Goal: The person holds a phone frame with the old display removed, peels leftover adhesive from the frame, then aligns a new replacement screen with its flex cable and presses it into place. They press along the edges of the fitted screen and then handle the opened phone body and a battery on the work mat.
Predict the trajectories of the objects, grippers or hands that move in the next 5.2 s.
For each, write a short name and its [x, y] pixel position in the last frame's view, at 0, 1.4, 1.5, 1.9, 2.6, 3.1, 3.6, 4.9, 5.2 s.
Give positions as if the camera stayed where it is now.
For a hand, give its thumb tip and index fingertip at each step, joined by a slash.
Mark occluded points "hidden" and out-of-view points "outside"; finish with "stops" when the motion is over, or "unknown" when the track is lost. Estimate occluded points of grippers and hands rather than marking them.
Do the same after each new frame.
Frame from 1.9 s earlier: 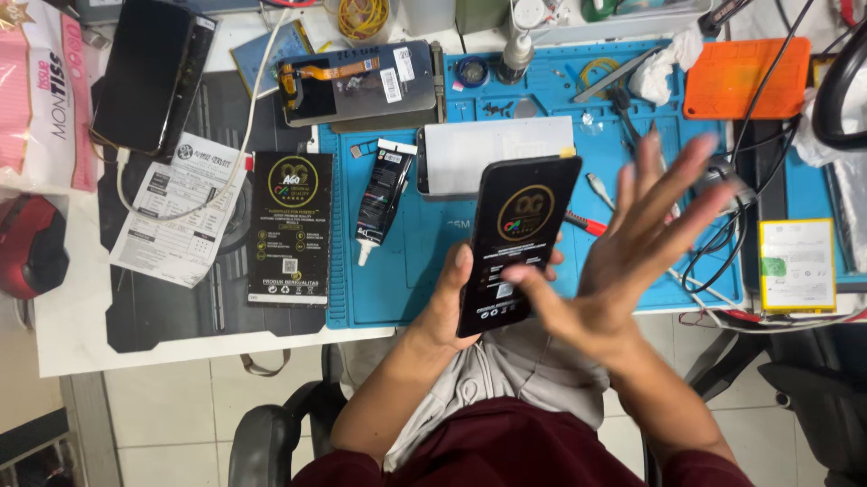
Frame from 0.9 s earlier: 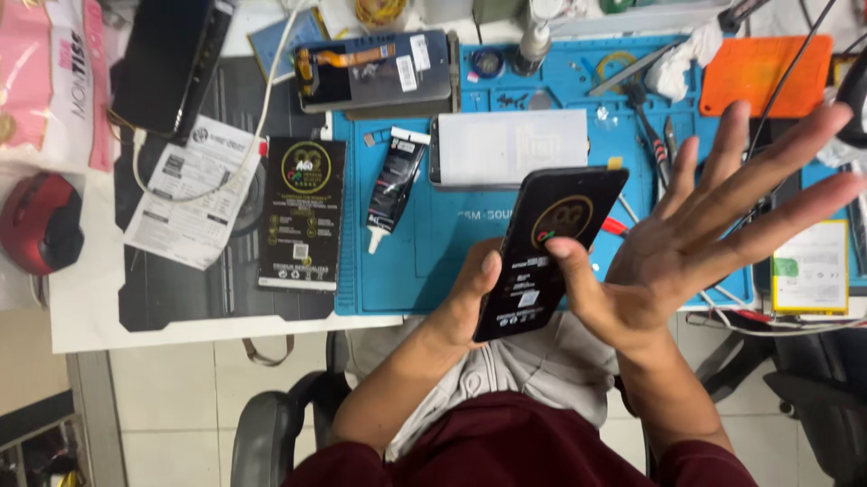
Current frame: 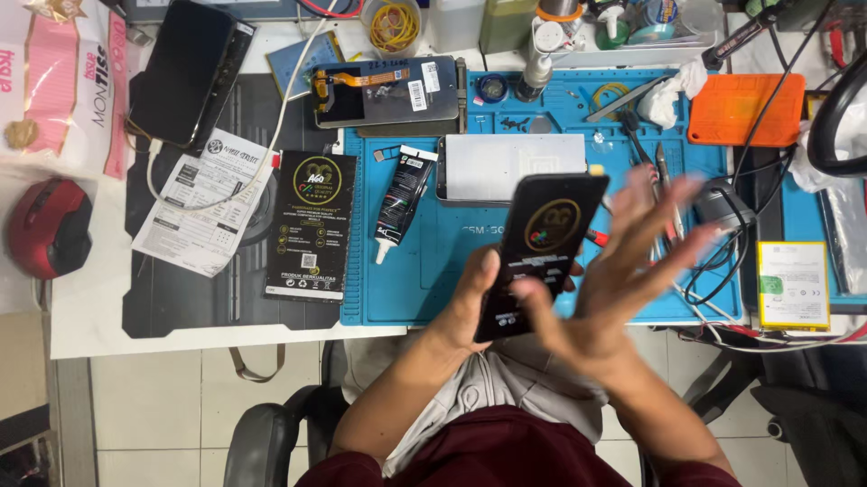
black phone body with new screen: [539, 257] [545, 266] [544, 269] [548, 272] [552, 270] [538, 262] [530, 237] [528, 245] [529, 247]
left hand: [486, 262]/[556, 262] [546, 289]/[517, 237] [545, 281]/[517, 241] [530, 269]/[522, 259] [531, 272]/[533, 257] [508, 274]/[527, 230] [486, 280]/[514, 197] [500, 305]/[512, 188] [500, 300]/[526, 192]
right hand: [517, 273]/[718, 240] [585, 266]/[608, 253] [581, 270]/[609, 259] [553, 272]/[599, 271] [579, 262]/[605, 264] [567, 253]/[605, 242] [542, 261]/[600, 207] [509, 284]/[604, 214] [514, 283]/[605, 217]

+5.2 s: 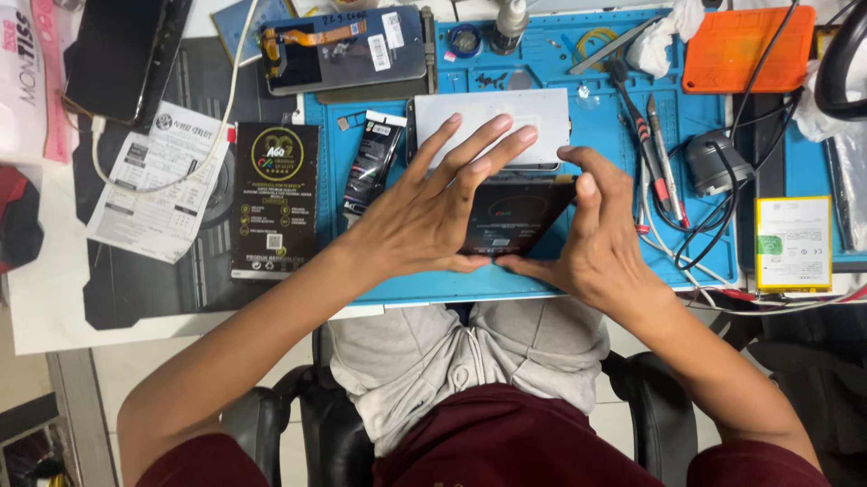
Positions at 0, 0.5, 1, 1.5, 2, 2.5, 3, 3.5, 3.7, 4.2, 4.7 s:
black phone body with new screen: [513, 216] [514, 228] [526, 263] [531, 268] [508, 232] [471, 209] [493, 248] [447, 248] [447, 244] [443, 239] [447, 236]
black alligator clip lead: [774, 299] [774, 299] [774, 299] [774, 299] [774, 299] [728, 293] [715, 284] [718, 287] [714, 287] [701, 312] [712, 293]
left hand: [488, 273]/[506, 158] [479, 250]/[488, 189] [503, 272]/[470, 258] [512, 273]/[474, 259] [452, 224]/[454, 189] [507, 200]/[382, 166] [477, 256]/[384, 202] [422, 286]/[374, 199] [421, 280]/[374, 196] [415, 279]/[363, 204] [419, 276]/[366, 201]
right hand: [503, 255]/[589, 181] [529, 240]/[572, 200] [546, 252]/[583, 256] [531, 259]/[581, 254] [524, 252]/[563, 215] [724, 286]/[748, 287] [708, 270]/[734, 276] [719, 275]/[734, 275] [720, 274]/[733, 277] [696, 307]/[719, 307] [721, 302]/[745, 302]

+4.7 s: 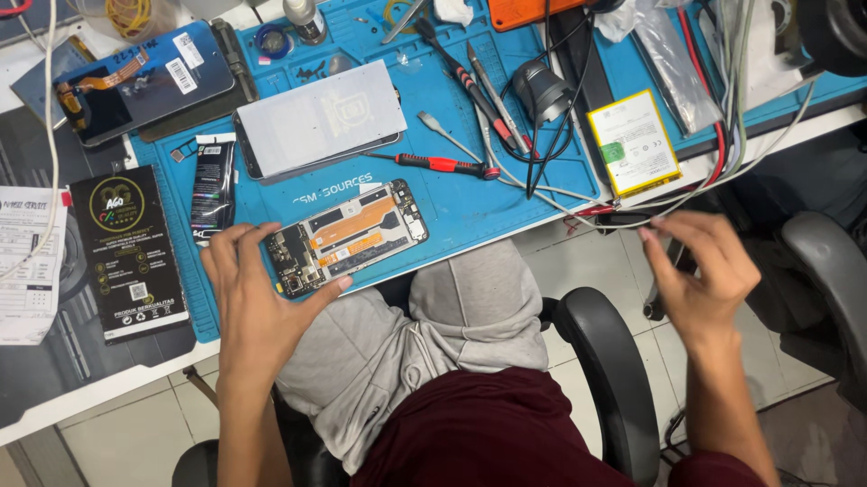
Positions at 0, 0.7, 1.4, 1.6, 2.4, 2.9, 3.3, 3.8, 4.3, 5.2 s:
left hand: [349, 287]/[272, 229] [593, 227]/[608, 200] [578, 228]/[590, 211] [588, 229]/[590, 208] [610, 223]/[593, 219] [613, 221]/[595, 217] [602, 250]/[597, 244] [593, 278]/[627, 226] [399, 287]/[372, 235] [390, 316]/[379, 284]
right hand: [640, 225]/[658, 219] [625, 204]/[629, 195] [619, 201]/[621, 197] [619, 198]/[622, 196] [623, 198]/[626, 197] [626, 197]/[630, 199] [643, 193]/[648, 187] [694, 182]/[687, 173] [619, 252]/[645, 250] [427, 283]/[398, 265]

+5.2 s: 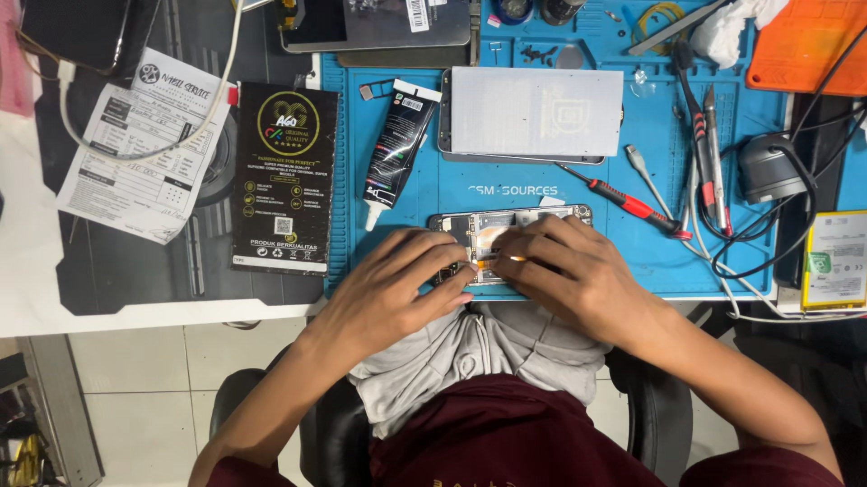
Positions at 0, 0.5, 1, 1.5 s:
left hand: [464, 303]/[467, 271] [467, 305]/[467, 276] [469, 309]/[463, 284] [456, 306]/[460, 291]
right hand: [513, 285]/[498, 261] [511, 294]/[497, 270] [520, 303]/[496, 270] [518, 304]/[496, 274]

